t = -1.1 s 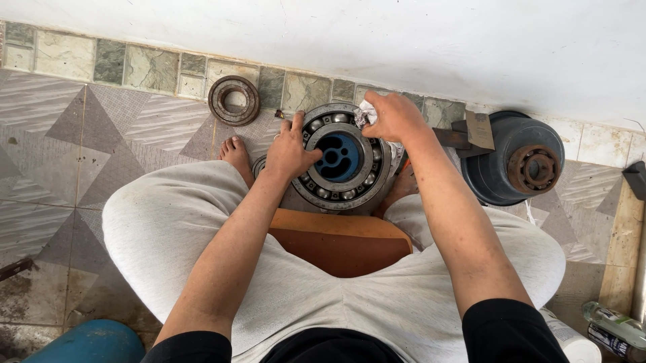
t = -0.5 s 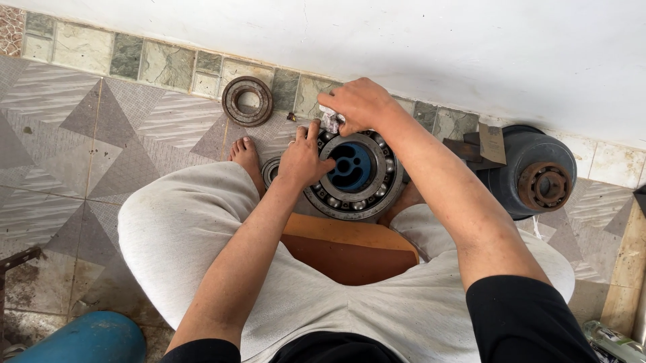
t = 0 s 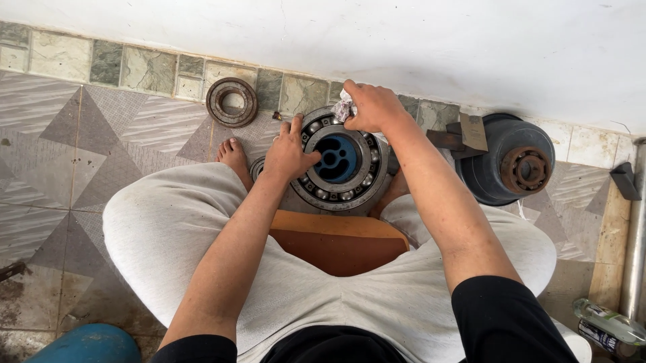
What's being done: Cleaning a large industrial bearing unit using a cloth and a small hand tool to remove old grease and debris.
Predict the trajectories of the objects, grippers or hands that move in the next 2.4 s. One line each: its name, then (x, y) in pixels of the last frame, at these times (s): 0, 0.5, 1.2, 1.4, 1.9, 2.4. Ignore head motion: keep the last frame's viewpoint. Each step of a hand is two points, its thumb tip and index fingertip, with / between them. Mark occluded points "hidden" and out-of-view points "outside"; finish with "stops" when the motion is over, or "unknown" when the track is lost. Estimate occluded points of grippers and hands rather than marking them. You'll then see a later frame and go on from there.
stained white cloth: (343, 108) (378, 137) (375, 179) (363, 195) (386, 188) (383, 176)
right hand: (352, 121)/(347, 95) (369, 145)/(388, 128) (366, 179)/(393, 172) (358, 184)/(394, 182) (384, 192)/(389, 175) (399, 180)/(383, 175)

